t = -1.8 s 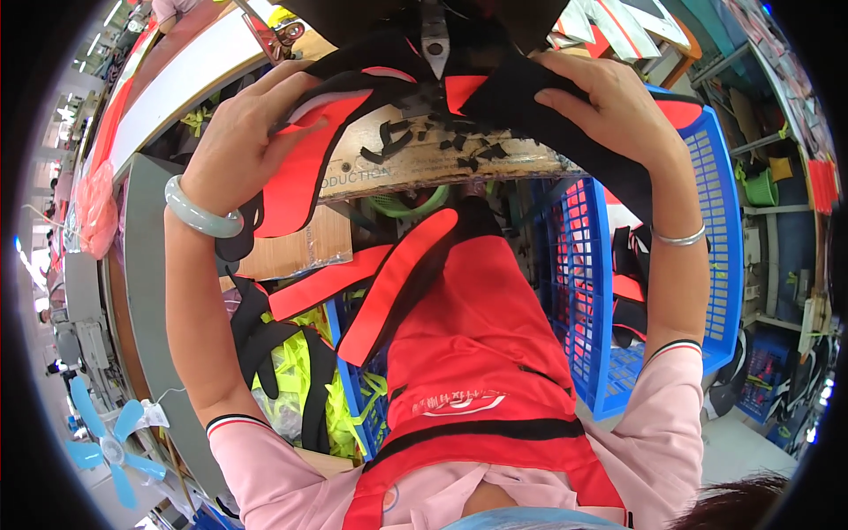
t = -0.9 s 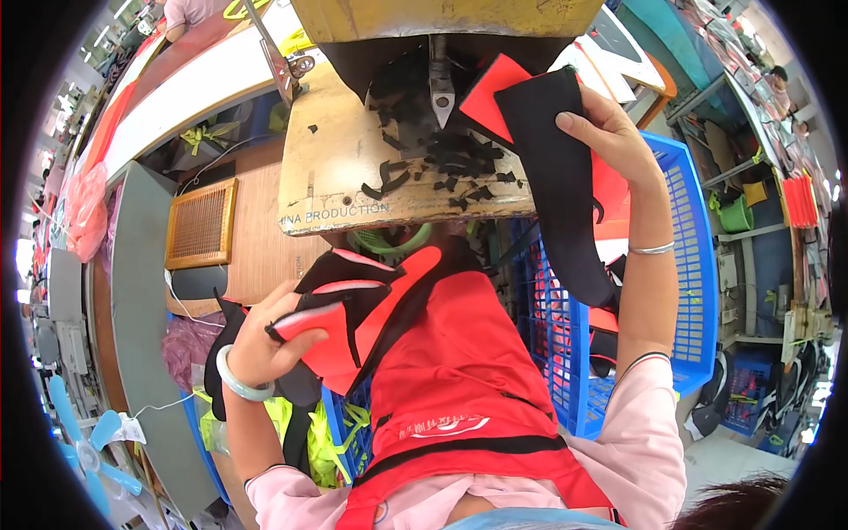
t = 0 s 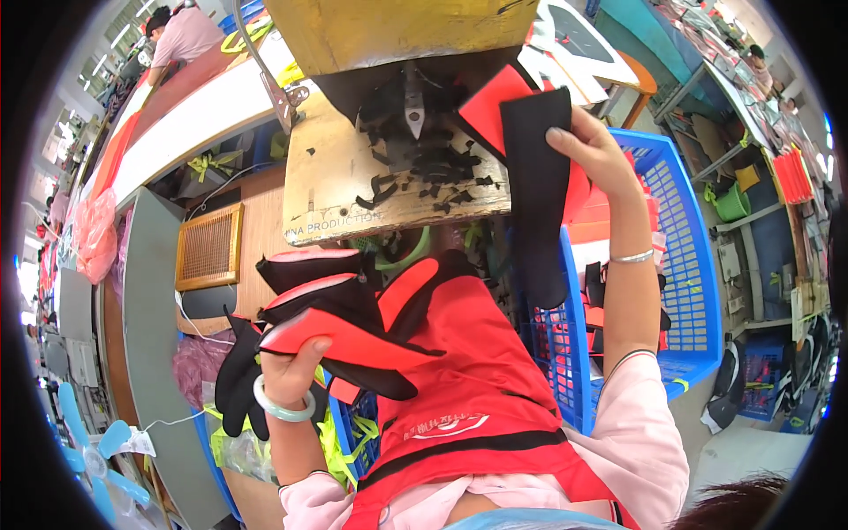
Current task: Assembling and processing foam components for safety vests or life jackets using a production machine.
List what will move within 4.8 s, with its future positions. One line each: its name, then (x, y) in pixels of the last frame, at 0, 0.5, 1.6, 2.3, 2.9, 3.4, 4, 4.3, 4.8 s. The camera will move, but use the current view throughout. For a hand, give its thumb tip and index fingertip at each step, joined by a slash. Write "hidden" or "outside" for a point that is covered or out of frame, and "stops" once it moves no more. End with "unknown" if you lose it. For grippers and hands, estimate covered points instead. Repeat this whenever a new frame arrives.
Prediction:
bunch of red and black foam pieces: (331, 321) (702, 297) (616, 333) stops
small stack of black and red foam pieces: (535, 172) (663, 151) (621, 287) stops
chain of linked red and black foam strips: (404, 291) (404, 291) (348, 325) (335, 401) (340, 405) (382, 371) (383, 356) (423, 360) (436, 246)
left hand: (325, 340)/(316, 319) (666, 281)/(654, 252) (374, 369)/(355, 330) (378, 435)/(341, 393) (355, 396)/(354, 380) (396, 346)/(405, 334) (383, 327)/(383, 303) (470, 356)/(485, 298) (441, 211)/(439, 201)
right hand: (551, 133)/(536, 111) (683, 292)/(703, 249) (627, 339)/(633, 325) (380, 409)/(377, 390) (457, 339)/(466, 324) (448, 380)/(447, 364) (461, 350)/(463, 353) (489, 316)/(477, 317) (478, 199)/(490, 194)

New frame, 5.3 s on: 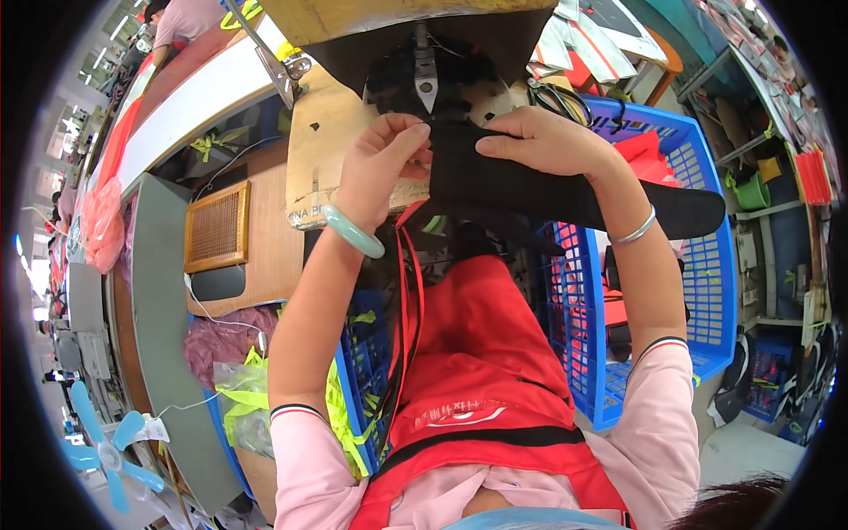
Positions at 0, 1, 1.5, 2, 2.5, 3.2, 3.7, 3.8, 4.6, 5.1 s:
chain of linked red and black foam strips: (457, 192) (442, 181) (449, 217) (439, 277) (442, 293) (420, 209) (421, 199) (420, 196) (421, 197) (403, 223)
left hand: (421, 126)/(421, 125) (404, 105)/(409, 106) (435, 232)/(433, 202) (419, 256)/(443, 216) (448, 303)/(453, 251) (421, 145)/(411, 150) (415, 126)/(407, 133) (412, 123)/(404, 130) (411, 125)/(403, 132) (404, 149)/(398, 147)
right hand: (478, 147)/(488, 140) (476, 125)/(486, 126) (504, 166)/(513, 157) (475, 259)/(468, 255) (515, 273)/(515, 244) (482, 138)/(486, 129) (474, 121)/(482, 113) (472, 117)/(479, 109) (475, 119)/(482, 109) (500, 139)/(503, 134)

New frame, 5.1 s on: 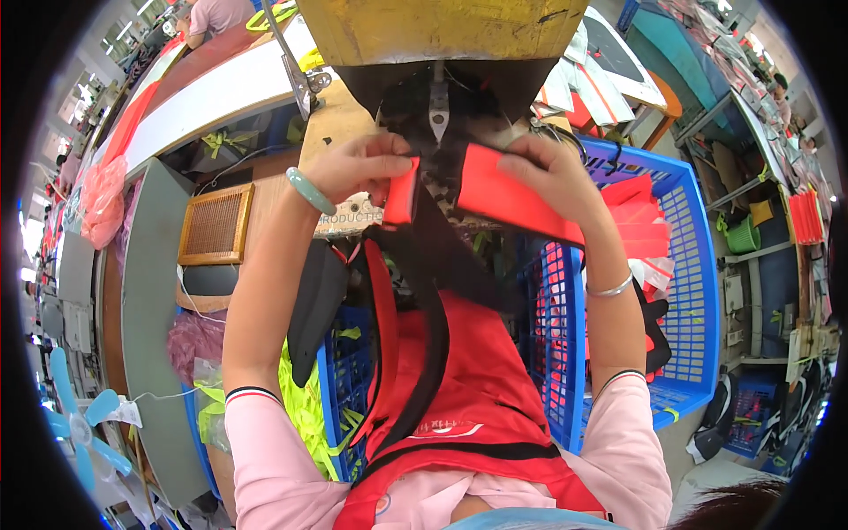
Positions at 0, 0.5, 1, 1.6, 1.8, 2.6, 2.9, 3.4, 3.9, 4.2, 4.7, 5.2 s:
chain of linked red and black foam strips: (404, 238) (395, 350) (375, 373) (364, 394) (370, 367) (396, 309) (416, 303) (404, 207) (404, 192) (405, 191) (383, 212) (367, 271)
stack of black-edged red foam strips: (517, 199) (477, 325) (479, 315) (434, 367) (464, 377) (496, 324) (523, 299) (512, 193) (509, 173) (513, 170) (470, 359) (472, 311)
left hand: (413, 169)/(407, 168) (415, 314)/(440, 288) (387, 359)/(394, 346) (382, 387)/(376, 349) (367, 338)/(374, 317) (406, 285)/(415, 270) (416, 294)/(406, 267) (411, 168)/(406, 162) (413, 143)/(405, 134) (416, 140)/(410, 132) (398, 173)/(390, 153) (402, 249)/(389, 233)
right hand: (501, 170)/(504, 165) (471, 311)/(472, 293) (492, 301)/(501, 283) (446, 357)/(457, 343) (472, 380)/(472, 365) (466, 312)/(467, 274) (499, 289)/(508, 251) (469, 172)/(480, 147) (465, 145)/(479, 120) (473, 138)/(485, 116) (416, 378)/(415, 354) (456, 301)/(461, 280)

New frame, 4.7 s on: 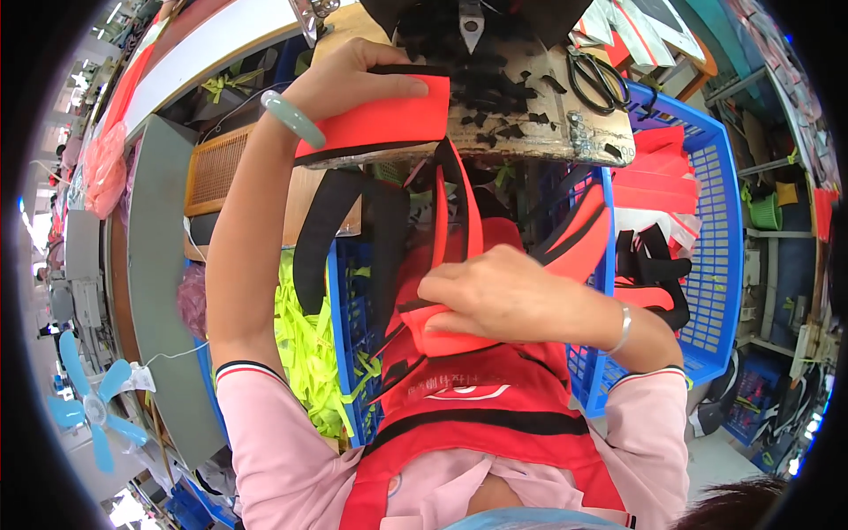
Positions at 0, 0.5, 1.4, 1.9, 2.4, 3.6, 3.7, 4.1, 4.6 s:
chain of linked red and black foam strips: (398, 139) (379, 204) (446, 238) (440, 134) (433, 122) (432, 107) (434, 106) (370, 97) (391, 219)
stack of black-edged red foam strips: (497, 305) (500, 250) (598, 237) (583, 140) (575, 120) (581, 111) (584, 112) (603, 124) (592, 172)
left hand: (415, 94)/(404, 76) (421, 175)/(405, 158) (449, 227)/(442, 195) (411, 105)/(407, 85) (406, 91)/(405, 71) (407, 75)/(408, 64) (409, 76)/(411, 66) (365, 73)/(375, 63) (450, 202)/(446, 178)
right hand: (437, 327)/(436, 298) (482, 238)/(489, 214) (560, 234)/(561, 202) (535, 127)/(524, 98) (535, 101)/(523, 73) (536, 86)/(532, 65) (537, 90)/(531, 68) (565, 104)/(560, 84) (562, 157)/(557, 130)

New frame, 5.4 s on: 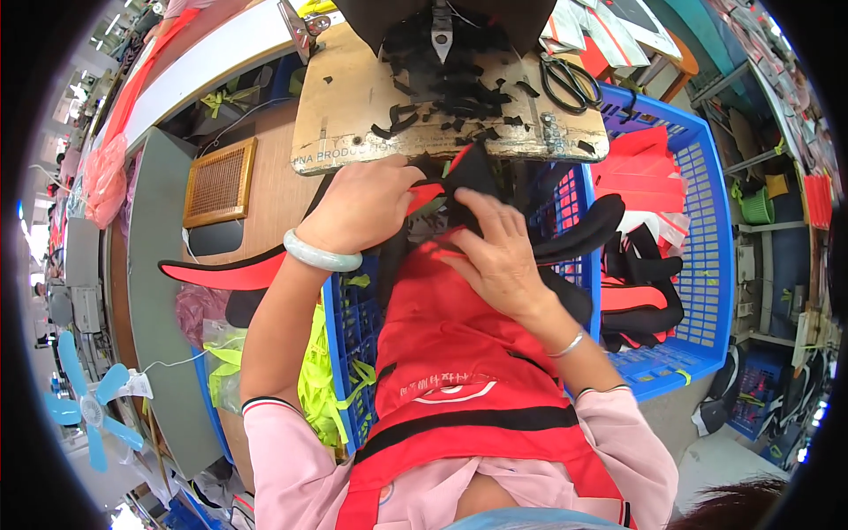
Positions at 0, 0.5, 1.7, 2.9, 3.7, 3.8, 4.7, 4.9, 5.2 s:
chain of linked red and black foam strips: (358, 232) (361, 228) (390, 183) (405, 111) (380, 236) (378, 242) (437, 303) (444, 293) (452, 296)
stack of black-edged red foam strips: (537, 238) (528, 230) (549, 201) (544, 100) (611, 276) stops
left hand: (406, 196)/(414, 181) (403, 203)/(416, 190) (395, 166)/(394, 134) (390, 84)/(390, 74) (379, 215)/(382, 189) (381, 223)/(385, 199) (405, 244)/(407, 227) (391, 239)/(400, 222) (441, 286)/(447, 265)
right hand: (459, 253)/(466, 236) (469, 233)/(481, 221) (513, 169)/(513, 145) (501, 56)/(499, 43) (597, 247)/(605, 220) (541, 245)/(546, 208) (484, 322)/(486, 309) (484, 308)/(492, 302) (486, 276)/(494, 267)

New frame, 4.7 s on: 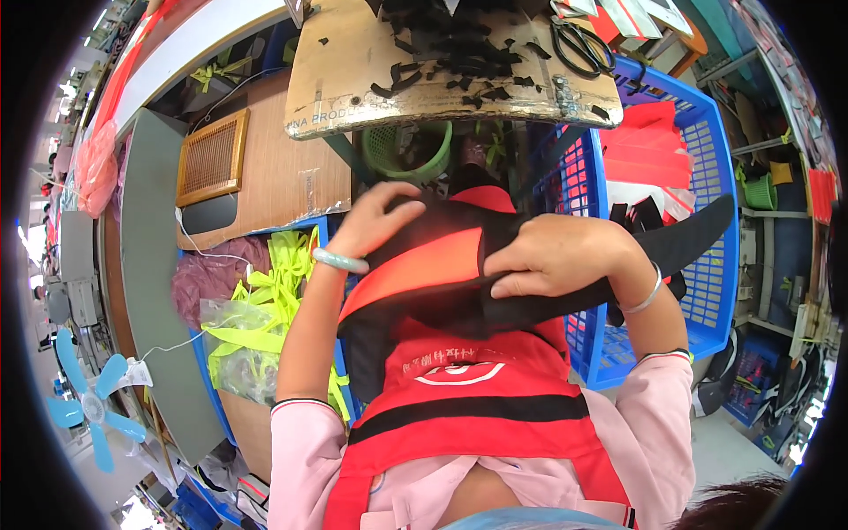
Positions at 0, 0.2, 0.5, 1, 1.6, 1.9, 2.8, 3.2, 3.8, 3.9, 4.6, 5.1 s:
chain of linked red and black foam strips: (444, 272) (452, 262) (461, 265) (452, 116) (447, 80) (447, 70) (473, 210) (459, 206) (458, 118) (464, 103) (454, 66) (457, 62)
left hand: (409, 210)/(410, 192) (394, 205)/(404, 187) (448, 253)/(456, 231) (423, 101)/(410, 87) (416, 52)/(399, 45) (417, 43)/(394, 36) (461, 211)/(451, 182) (457, 203)/(444, 177) (387, 110)/(391, 79) (386, 102)/(386, 71) (378, 65)/(376, 40) (378, 59)/(378, 33)
right hand: (496, 293)/(497, 279) (495, 278)/(502, 271) (498, 243)/(506, 234) (499, 84)/(499, 77) (483, 37)/(485, 37) (480, 26)/(482, 28) (518, 122)/(507, 125) (509, 152)/(518, 92) (538, 96)/(532, 79) (531, 82)/(525, 59) (502, 56)/(503, 44) (506, 45)/(507, 39)

